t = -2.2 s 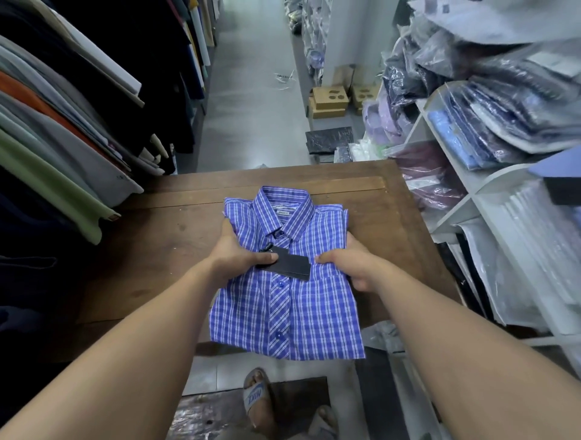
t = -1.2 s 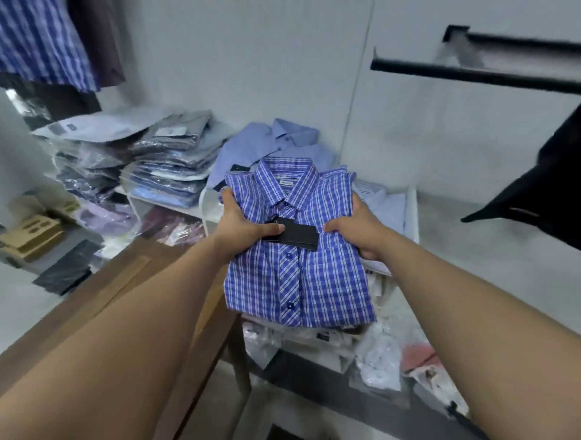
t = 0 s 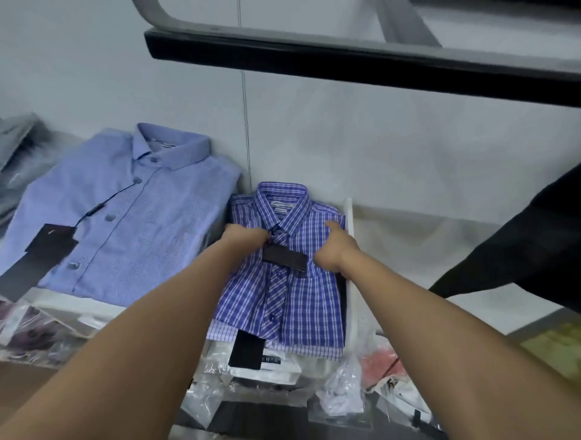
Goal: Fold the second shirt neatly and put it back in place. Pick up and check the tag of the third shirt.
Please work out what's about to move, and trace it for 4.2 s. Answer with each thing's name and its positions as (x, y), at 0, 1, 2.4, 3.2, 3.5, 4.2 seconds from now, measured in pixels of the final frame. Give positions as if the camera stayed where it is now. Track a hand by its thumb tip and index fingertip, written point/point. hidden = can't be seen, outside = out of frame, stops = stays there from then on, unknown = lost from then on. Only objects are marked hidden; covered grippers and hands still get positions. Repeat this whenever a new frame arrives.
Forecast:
blue and white plaid shirt: (283, 268) (279, 272) (280, 272) (282, 250) stops
light blue shirt with black tags: (123, 218) (123, 218) (123, 218) (119, 219) (124, 218) (108, 218)
left hand: (266, 233)/(236, 230) (253, 247)/(234, 236) (255, 275)/(254, 258) (85, 253)/(39, 249) (52, 239)/outside (20, 243)/(11, 242)
right hand: (320, 257)/(328, 219) (289, 288)/(302, 272) (292, 303)/(292, 260) (160, 246)/(161, 247) (171, 249)/(175, 250) (177, 247)/(176, 243)

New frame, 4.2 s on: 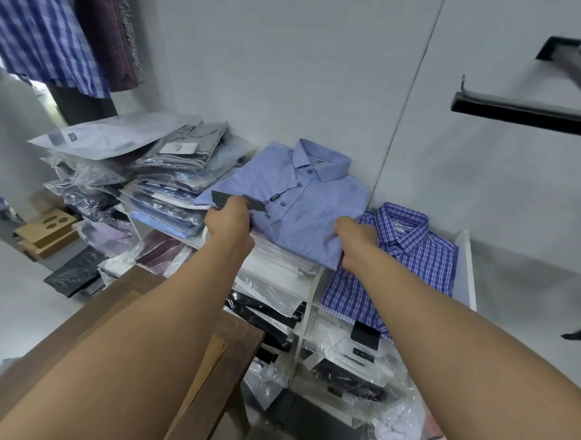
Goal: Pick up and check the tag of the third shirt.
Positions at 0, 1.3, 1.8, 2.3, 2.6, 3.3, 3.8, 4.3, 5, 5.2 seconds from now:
light blue shirt with black tags: (292, 201) (256, 325) outside outside outside outside outside outside outside outside
left hand: (247, 206)/(236, 204) (198, 311)/(210, 327) (80, 437)/(61, 439) outside outside outside outside outside outside outside
right hand: (337, 233)/(336, 230) (238, 310)/(224, 292) outside outside outside (54, 391)/(80, 358) (46, 389)/(52, 391) outside outside outside

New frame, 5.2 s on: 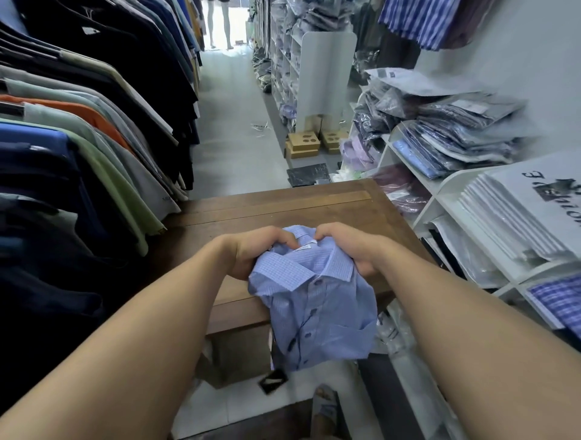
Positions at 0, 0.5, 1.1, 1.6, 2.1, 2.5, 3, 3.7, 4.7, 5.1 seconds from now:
light blue shirt with black tags: (316, 299) (302, 293) (300, 282) (302, 256) (302, 242) (303, 241) (304, 242) (298, 246) (296, 242) (295, 235)
left hand: (301, 250)/(301, 265) (287, 227)/(286, 227) (287, 201)/(285, 206) (282, 164)/(283, 163) (277, 146)/(275, 160) (269, 149)/(277, 157) (274, 151)/(257, 145) (263, 162)/(260, 163) (264, 154)/(250, 152) (260, 152)/(246, 143)
right hand: (313, 246)/(310, 254) (312, 216)/(311, 208) (294, 208)/(292, 199) (295, 155)/(305, 145) (285, 159)/(283, 157) (281, 164)/(275, 149) (283, 163)/(283, 161) (280, 167)/(283, 165) (284, 161)/(281, 154) (289, 153)/(290, 146)

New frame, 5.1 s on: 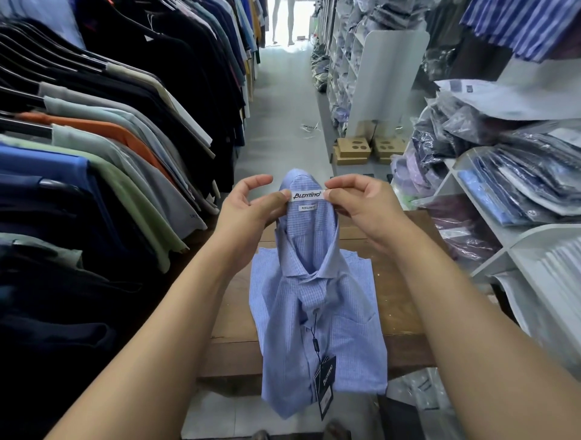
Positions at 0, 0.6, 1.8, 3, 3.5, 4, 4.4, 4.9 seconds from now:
light blue shirt with black tags: (316, 299) (316, 302) (332, 300) (322, 280) (325, 271) (328, 278) stops
left hand: (288, 195)/(273, 181) (291, 195)/(270, 184) (332, 192)/(299, 169) (281, 152)/(249, 142) (294, 142)/(274, 138) (295, 146)/(285, 151) (304, 156)/(313, 150) (309, 163)/(316, 149)
right hand: (323, 196)/(325, 188) (330, 199)/(337, 189) (358, 192)/(365, 180) (337, 155)/(351, 140) (338, 145)/(341, 141) (329, 173)/(336, 155) (337, 162)/(346, 145) (339, 171)/(344, 155)

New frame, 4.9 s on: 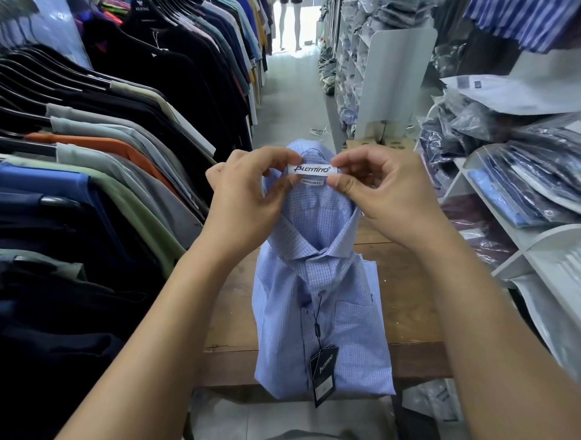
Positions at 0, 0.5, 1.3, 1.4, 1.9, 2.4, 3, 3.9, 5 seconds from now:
light blue shirt with black tags: (320, 286) (317, 287) (317, 286) (317, 286) (313, 291) (315, 290) (317, 290) (316, 293) (310, 295)
left hand: (298, 172)/(303, 158) (288, 171)/(289, 158) (301, 172)/(301, 160) (301, 169)/(299, 157) (291, 167)/(282, 166) (314, 186)/(307, 176) (311, 177)/(305, 174) (318, 176)/(308, 176) (303, 180)/(297, 181)
right hand: (329, 178)/(332, 162) (322, 178)/(323, 165) (334, 171)/(333, 164) (335, 170)/(331, 169) (311, 194)/(322, 179) (320, 183)/(321, 180) (320, 185)/(327, 177) (324, 184)/(328, 177) (317, 190)/(321, 182)

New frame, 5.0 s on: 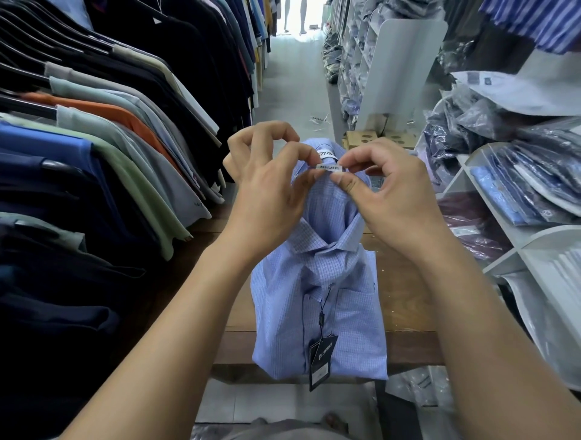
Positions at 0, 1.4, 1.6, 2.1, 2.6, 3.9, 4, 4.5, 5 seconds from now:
light blue shirt with black tags: (320, 277) (313, 256) (313, 257) (320, 258) (326, 264) (312, 290) (312, 290) (316, 290) (318, 295)
left hand: (320, 161)/(313, 161) (291, 150)/(295, 155) (299, 160)/(300, 147) (312, 191)/(284, 144) (319, 263)/(313, 259) (298, 206)/(312, 215) (298, 203)/(311, 211) (300, 208)/(322, 217) (316, 220)/(321, 215)
right hand: (334, 172)/(338, 164) (316, 212)/(348, 179) (311, 219)/(344, 196) (344, 183)/(374, 163) (346, 189)/(369, 173) (311, 208)/(304, 211) (314, 206)/(311, 203) (342, 205)/(333, 206) (335, 222)/(337, 207)

